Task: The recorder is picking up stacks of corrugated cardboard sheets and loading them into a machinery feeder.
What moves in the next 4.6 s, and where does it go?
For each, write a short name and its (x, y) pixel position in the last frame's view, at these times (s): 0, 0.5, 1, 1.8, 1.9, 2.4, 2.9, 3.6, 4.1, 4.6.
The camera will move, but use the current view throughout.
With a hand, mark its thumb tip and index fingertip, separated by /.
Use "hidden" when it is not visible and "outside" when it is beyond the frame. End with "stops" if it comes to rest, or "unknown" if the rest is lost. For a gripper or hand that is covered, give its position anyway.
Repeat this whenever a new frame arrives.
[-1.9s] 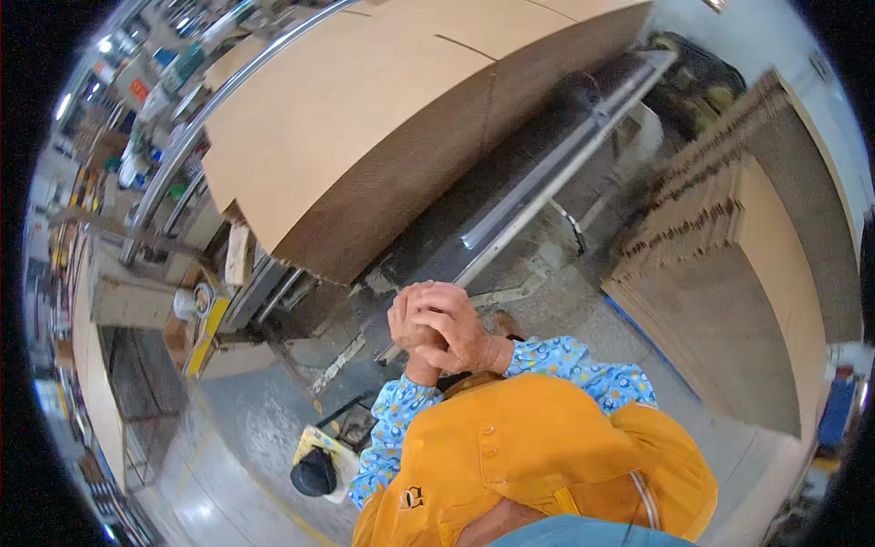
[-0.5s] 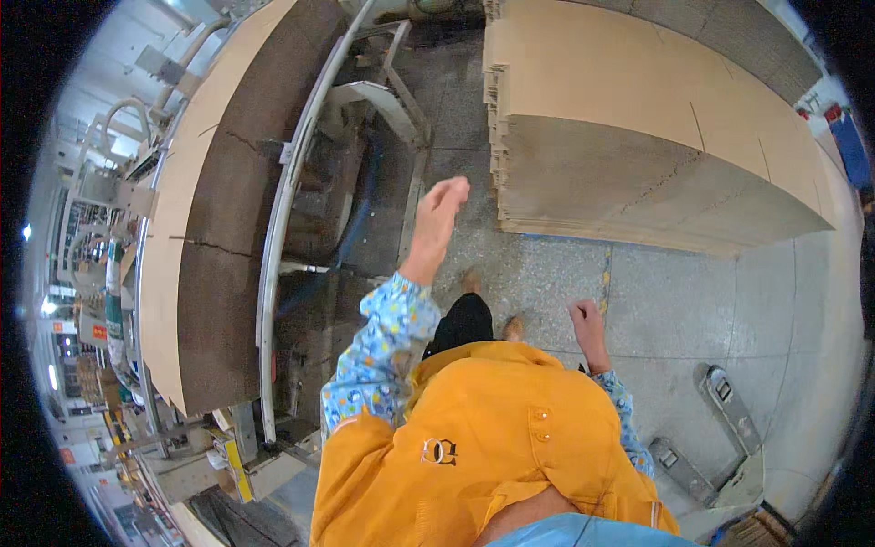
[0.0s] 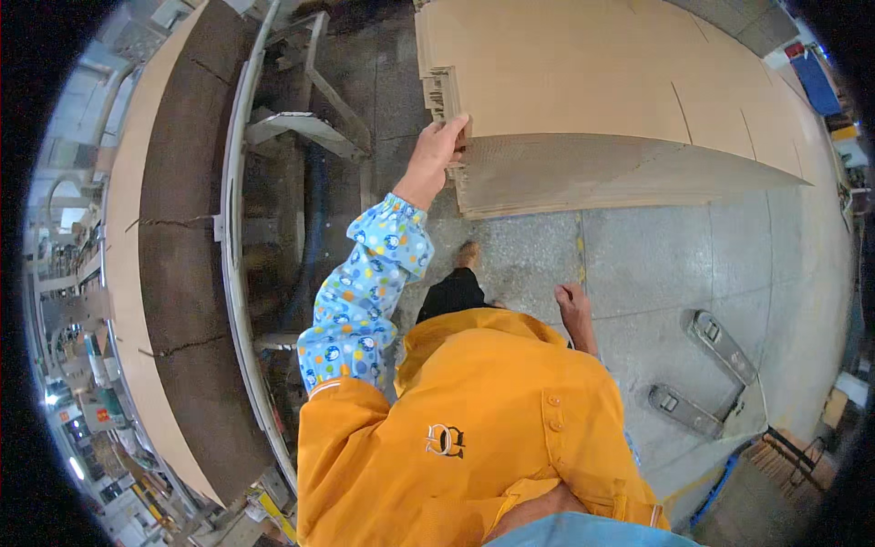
bundle of flat corrugated cardboard sheets: (622, 75) (628, 74) (646, 71) (672, 79) (658, 76) (649, 77) (631, 129) (633, 149) outside outside
left hand: (462, 114)/(459, 124) (470, 114)/(463, 123) (460, 144)/(465, 117) (447, 123)/(441, 103) (446, 117)/(441, 100) (469, 113)/(466, 120) (467, 229)/(445, 181) (446, 232)/(434, 157) outside outside
right hand: (558, 290)/(561, 290) (544, 267)/(546, 264) (549, 261)/(549, 263) (550, 265)/(548, 268) (550, 267)/(547, 270) (603, 205)/(588, 198) (656, 238)/(644, 230) (767, 287)/(752, 236) unknown

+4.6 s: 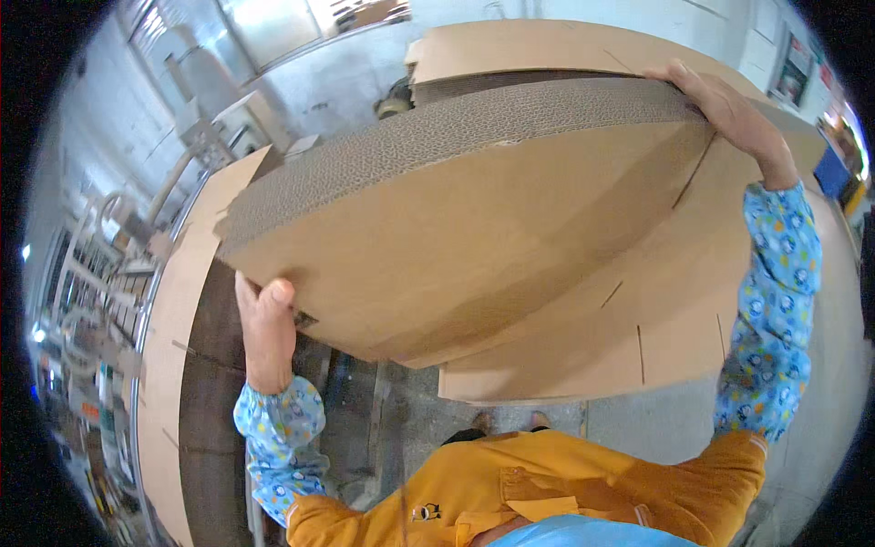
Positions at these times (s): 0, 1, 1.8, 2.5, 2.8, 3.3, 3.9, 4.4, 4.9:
bundle of flat corrugated cardboard sheets: (513, 212) (519, 190) (534, 221) (527, 178) (466, 162) (449, 192) (333, 360) (223, 440) (154, 392)
left hand: (285, 278)/(271, 235) (370, 364)/(317, 313) (424, 364)/(415, 349) (400, 371)/(367, 342) (435, 382)/(396, 347) (363, 407)/(336, 371) outside/(303, 528) outside outside
right hand: (680, 86)/(657, 69) (703, 91)/(672, 72) (707, 106)/(679, 67) (721, 260)/(702, 260) (711, 214)/(695, 216) (666, 197)/(661, 200) (617, 293)/(620, 273) (396, 395)/(414, 325) (215, 275)/(219, 271)

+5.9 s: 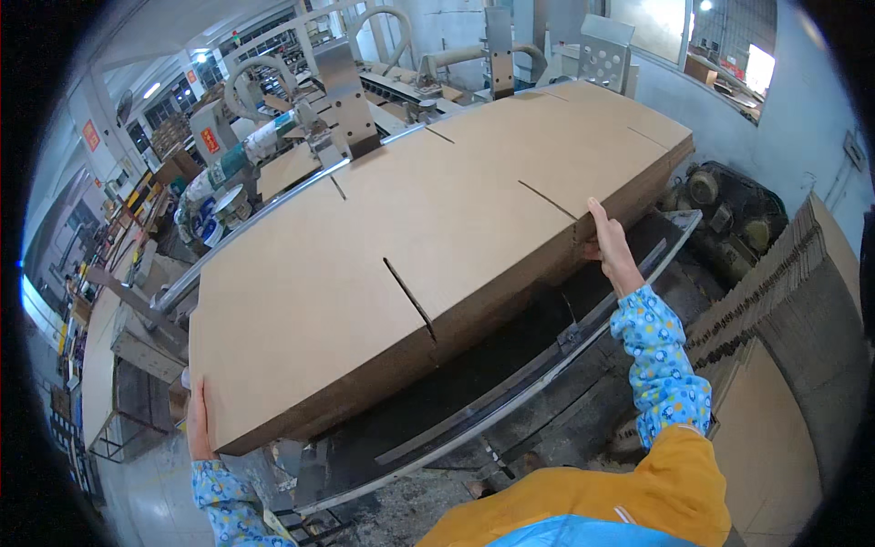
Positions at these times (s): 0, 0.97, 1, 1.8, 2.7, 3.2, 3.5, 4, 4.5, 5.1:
bundle of flat corrugated cardboard sheets: (437, 232) (436, 254) (436, 254) (449, 237) (429, 232) (421, 230) (414, 225) (347, 256) stops
left hand: (193, 383)/(205, 375) (183, 395)/(175, 387) (182, 404)/(169, 394) (264, 386)/(245, 368) (287, 390)/(263, 377) (297, 386)/(273, 373) (302, 378)/(280, 366) (277, 407)/(252, 394) (246, 441)/(218, 433) (267, 431)/(239, 417)
right hand: (591, 200)/(587, 223) (603, 203)/(608, 206) (607, 204)/(619, 201) (575, 185)/(578, 171) (645, 162)/(642, 150) (617, 177)/(607, 166) (612, 170)/(608, 160) (358, 341)/(359, 317) (371, 328)/(373, 309) (376, 318)/(378, 300)

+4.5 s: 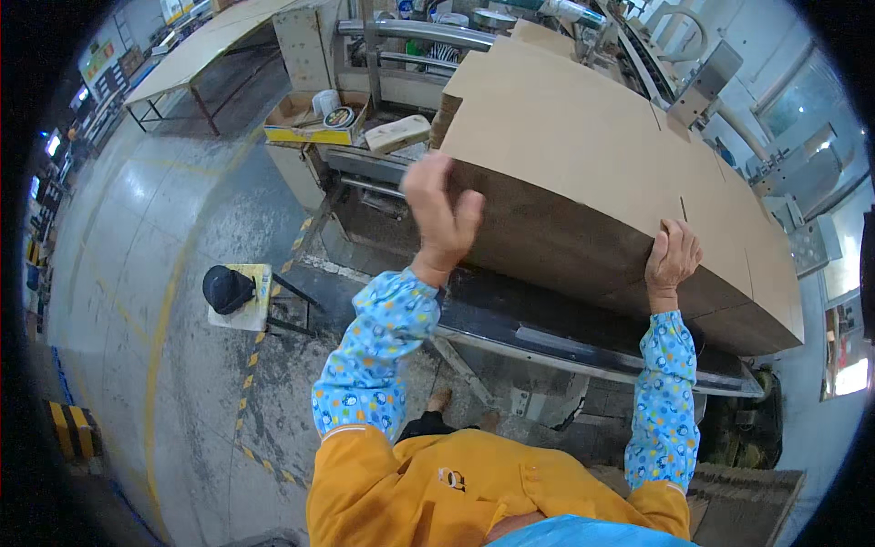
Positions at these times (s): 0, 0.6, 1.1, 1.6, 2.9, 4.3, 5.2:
pale wooden block: (398, 134) (398, 134) (398, 134) (398, 134) (410, 134) (448, 104) (363, 129)
left hand: (483, 189)/(457, 154) (469, 199)/(436, 162) (473, 200)/(432, 164) (395, 221)/(376, 188) (407, 156)/(403, 133) (444, 142)/(440, 95) (342, 150)/(364, 128)
right hand: (661, 229)/(664, 220) (665, 227)/(667, 218) (649, 212)/(653, 206) (570, 161)/(584, 164) (569, 115)/(584, 121) (594, 114)/(598, 120) (559, 104)/(577, 107)

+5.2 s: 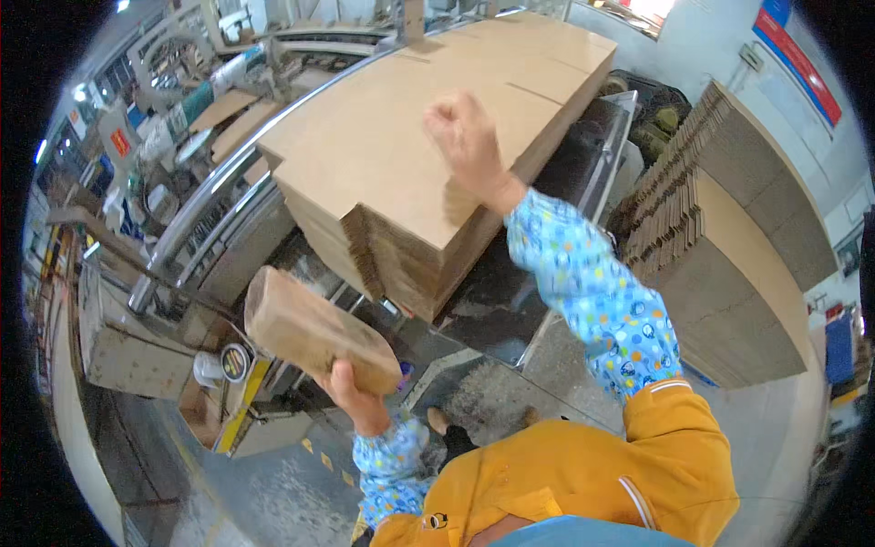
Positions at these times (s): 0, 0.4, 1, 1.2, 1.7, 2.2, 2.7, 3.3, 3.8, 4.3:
pale wooden block: (321, 332) (644, 320) (708, 267) (703, 220) (645, 118) (604, 106) (596, 107) (586, 112) (595, 106) (598, 98)
left hand: (344, 365)/(304, 333) (637, 350)/(603, 292) (616, 238)/(606, 218) (536, 216)/(518, 210) (462, 247)/(456, 250) (445, 260)/(429, 256) (456, 251)/(421, 253) (455, 247)/(425, 261) (451, 255)/(422, 263) (460, 237)/(441, 242)
right hand: (426, 123)/(436, 110) (655, 322)/(621, 277) (708, 258)/(683, 252) (704, 216)/(683, 211) (649, 108)/(634, 107) (605, 93)/(592, 98) (601, 94)/(587, 105) (590, 97)/(580, 110) (594, 91)/(583, 101) (605, 82)/(591, 86)

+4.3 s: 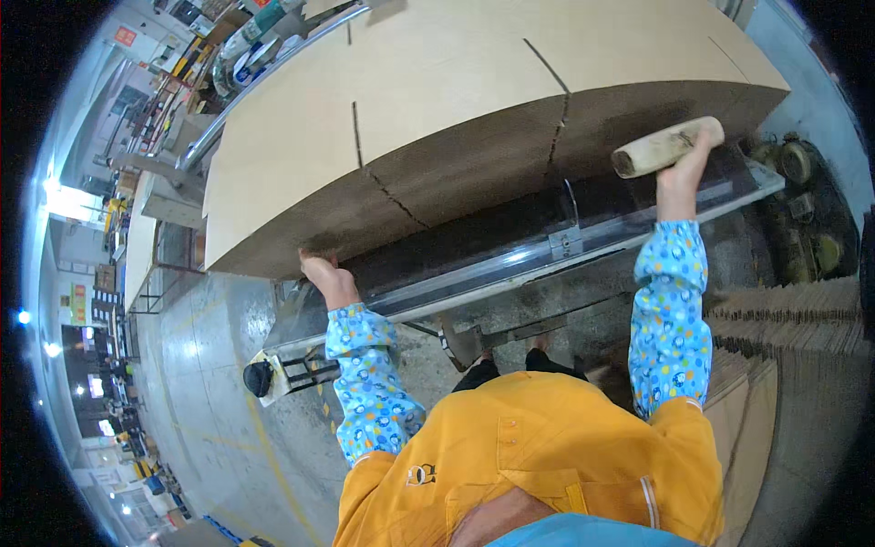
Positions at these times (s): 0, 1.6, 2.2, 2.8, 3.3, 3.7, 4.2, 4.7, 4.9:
pale wooden block: (667, 146) (215, 305) hidden hidden hidden hidden (202, 307) (222, 290) (227, 326)
left hand: (296, 247)/(306, 237) (228, 305)/(222, 296) (234, 306)/(206, 311) (226, 302)/(195, 312) (225, 300)/(199, 303) (225, 296)/(191, 304) (225, 302)/(201, 295) (228, 285)/(227, 279) (231, 338)/(233, 321)
right hand: (709, 125)/(694, 119) (789, 153)/(779, 161) (791, 116)/(778, 109) (794, 121)/(782, 111) (792, 118)/(782, 113) (789, 117)/(781, 116) (788, 124)/(781, 119) (715, 48)/(718, 33) (503, 103)/(494, 74)

